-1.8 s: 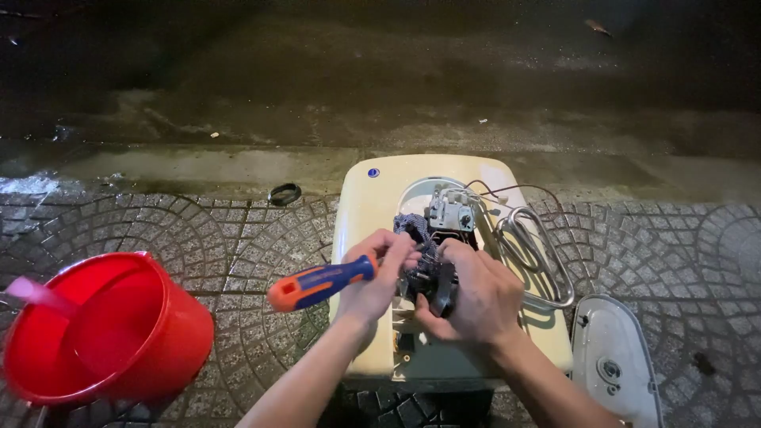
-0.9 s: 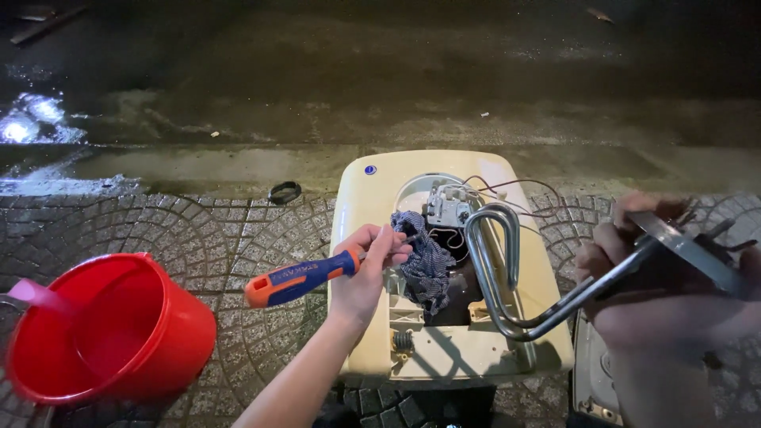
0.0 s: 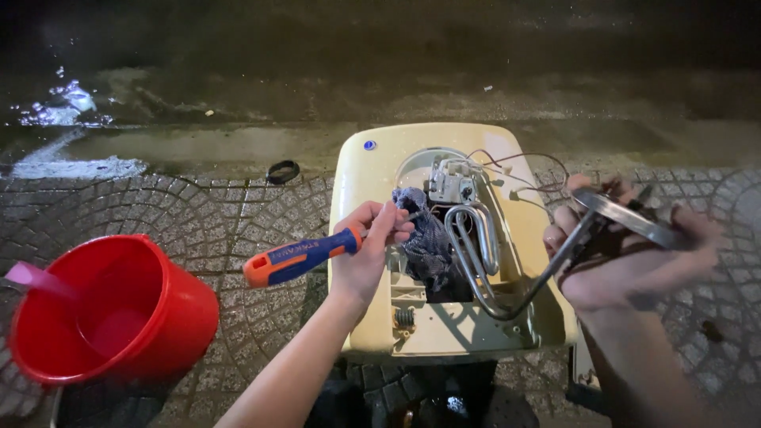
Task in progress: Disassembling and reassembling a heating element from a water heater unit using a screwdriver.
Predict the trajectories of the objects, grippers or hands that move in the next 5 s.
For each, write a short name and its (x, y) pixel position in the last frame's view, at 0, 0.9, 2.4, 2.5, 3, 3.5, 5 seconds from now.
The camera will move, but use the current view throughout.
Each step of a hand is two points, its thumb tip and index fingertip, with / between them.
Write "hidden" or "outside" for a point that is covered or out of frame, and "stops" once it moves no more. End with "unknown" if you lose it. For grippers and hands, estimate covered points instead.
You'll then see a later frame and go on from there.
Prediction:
blue and orange screwdriver: (322, 251) (326, 251) (355, 264) (360, 267) (365, 267) (363, 267) (350, 258)
metal heating element with flange: (543, 276) (519, 280) stops
left hand: (394, 206)/(403, 223) (398, 207)/(408, 224) (444, 244)/(440, 244) (450, 252)/(448, 253) (451, 250)/(448, 252) (449, 249)/(446, 247) (428, 221)/(423, 235)
right hand: (686, 210)/(611, 210) (653, 224)/(558, 192) (528, 219)/(534, 209) (528, 210)/(540, 200) (528, 213)/(535, 221) (530, 206)/(543, 215) (531, 208)/(537, 221)

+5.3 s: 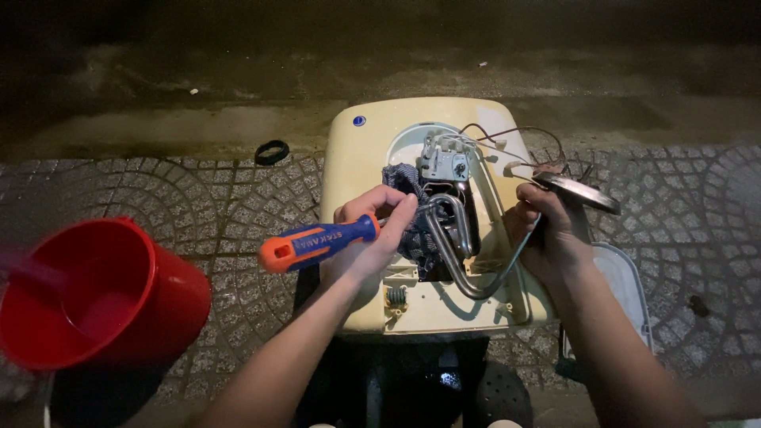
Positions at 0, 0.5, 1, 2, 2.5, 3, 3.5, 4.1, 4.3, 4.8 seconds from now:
blue and orange screwdriver: (339, 237) (341, 220) (346, 229) (333, 228) (336, 226) (330, 234) stops
left hand: (417, 193)/(413, 211) (428, 208)/(419, 229) (425, 206)/(416, 227) (407, 186)/(403, 211) (409, 187)/(404, 211) (404, 182)/(400, 201) (411, 189)/(403, 209) (411, 186)/(405, 208) (416, 192)/(409, 205) (403, 186)/(399, 206)

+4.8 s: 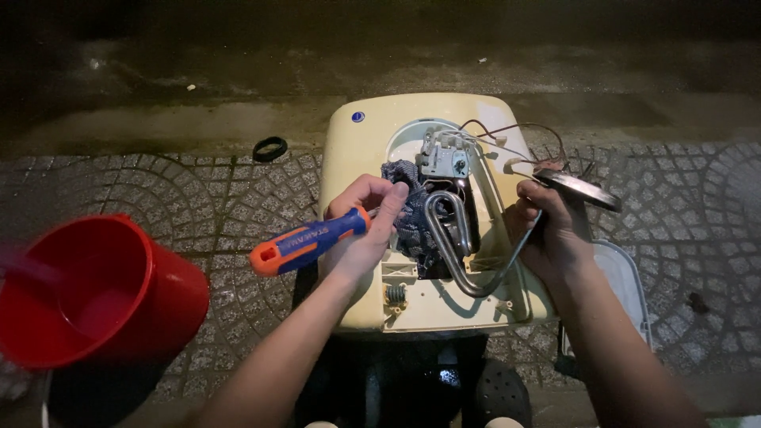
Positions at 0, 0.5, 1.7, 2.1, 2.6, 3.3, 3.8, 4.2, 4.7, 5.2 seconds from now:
blue and orange screwdriver: (331, 233) (339, 230) (344, 234) (330, 239) (328, 231) (336, 238) (342, 236) (326, 231) (291, 221) (310, 226)
metal heating element with flange: (514, 257) (514, 257) (513, 256) (513, 256) (513, 257) (512, 257) (514, 254) (521, 239) (561, 257) (532, 299)
left hand: (403, 183)/(398, 203) (421, 193)/(410, 215) (428, 195)/(416, 209) (405, 186)/(399, 199) (398, 187)/(397, 196) (409, 186)/(403, 202) (415, 194)/(413, 214) (405, 189)/(404, 206) (359, 183)/(374, 197) (400, 201)/(406, 212)
right hand: (526, 175)/(526, 184) (529, 178)/(528, 187) (523, 186)/(524, 193) (526, 183)/(526, 191) (526, 186)/(524, 193) (524, 181)/(524, 188) (531, 170)/(609, 164) (559, 140)/(587, 148) (572, 144)/(533, 153) (483, 191)/(473, 189)

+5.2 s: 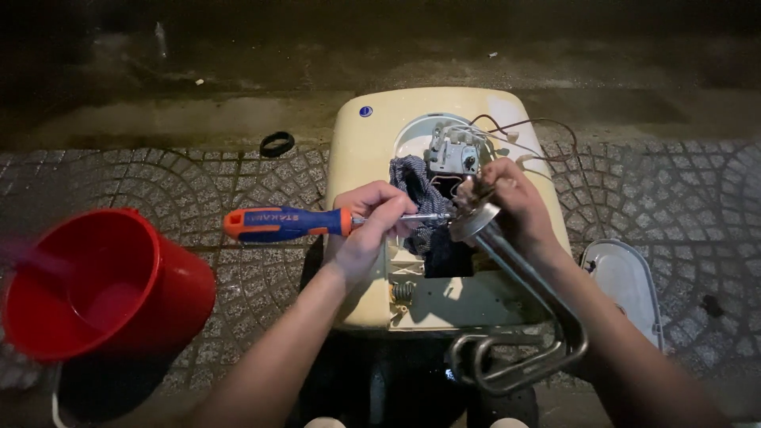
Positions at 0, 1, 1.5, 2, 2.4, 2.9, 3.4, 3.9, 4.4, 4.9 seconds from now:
blue and orange screwdriver: (314, 222) (329, 207) (290, 211) (346, 252) (372, 265) (379, 266) (367, 255) (382, 269) (403, 282) (403, 276)
metal heating element with flange: (541, 300) (488, 304) (504, 278) (475, 121) (423, 151) (422, 143) (421, 148) (422, 147) (407, 140) (395, 161)
left hand: (406, 198)/(412, 209) (406, 185)/(410, 216) (358, 171)/(380, 196) (428, 201)/(424, 198) (433, 228)/(436, 196) (444, 211)/(436, 200) (407, 239)/(412, 216) (438, 219)/(438, 202) (438, 210)/(434, 199) (436, 209)/(433, 202)
right hand: (492, 188)/(482, 186) (428, 227)/(432, 203) (477, 178)/(461, 198) (491, 154)/(467, 170) (469, 175)/(454, 182) (466, 174)/(453, 179) (467, 176)/(453, 179) (465, 177)/(454, 179) (458, 175)/(449, 181) (454, 195)/(452, 164)

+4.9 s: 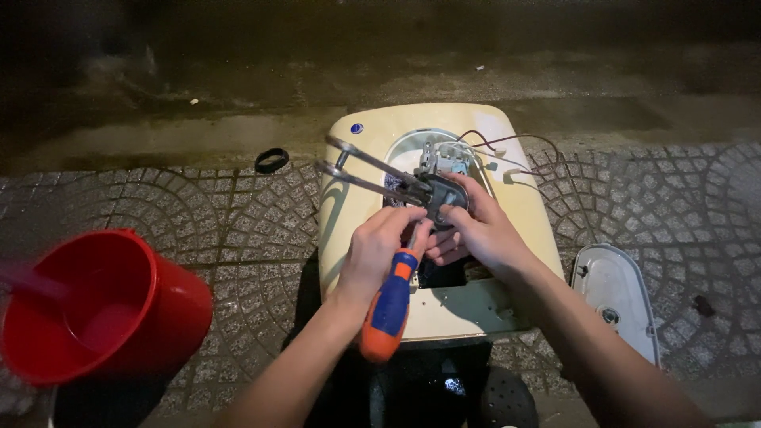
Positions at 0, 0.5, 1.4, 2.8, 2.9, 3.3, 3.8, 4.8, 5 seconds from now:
blue and orange screwdriver: (396, 289) (391, 285) (398, 303) (388, 300) (393, 299) (388, 299) (391, 297) (387, 298) (385, 304)
metal heating element with flange: (385, 177) (381, 173) (391, 151) stops
left hand: (426, 223)/(423, 216) (419, 215)/(408, 206) (434, 228)/(430, 211) (425, 219)/(421, 200) (428, 220)/(423, 204) (425, 218)/(421, 202) (428, 220)/(424, 206) (423, 218)/(420, 202) (414, 215)/(412, 198)

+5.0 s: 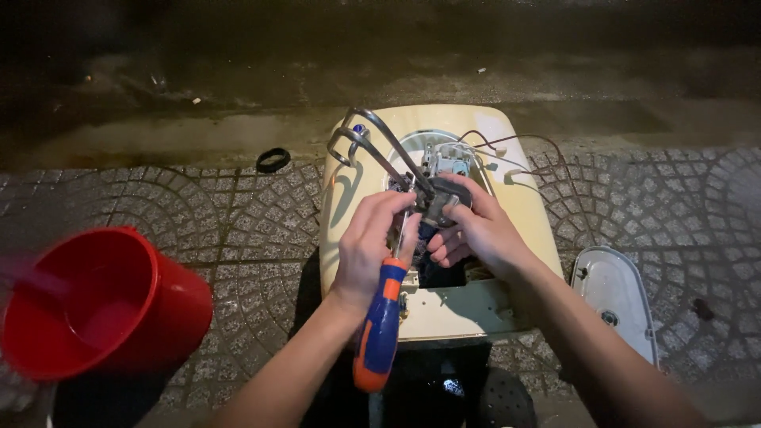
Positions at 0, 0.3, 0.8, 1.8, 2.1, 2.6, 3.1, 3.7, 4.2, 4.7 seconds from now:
metal heating element with flange: (389, 153) (386, 154) (380, 169) (379, 161) (378, 160) (379, 158) stops
right hand: (448, 209)/(440, 178) (448, 208)/(440, 176) (454, 209)/(435, 171) (450, 209)/(426, 180) (447, 208)/(426, 181) (418, 227)/(424, 179) (420, 226)/(425, 178) (420, 224)/(427, 179) (422, 226)/(426, 178) (423, 227)/(428, 187)

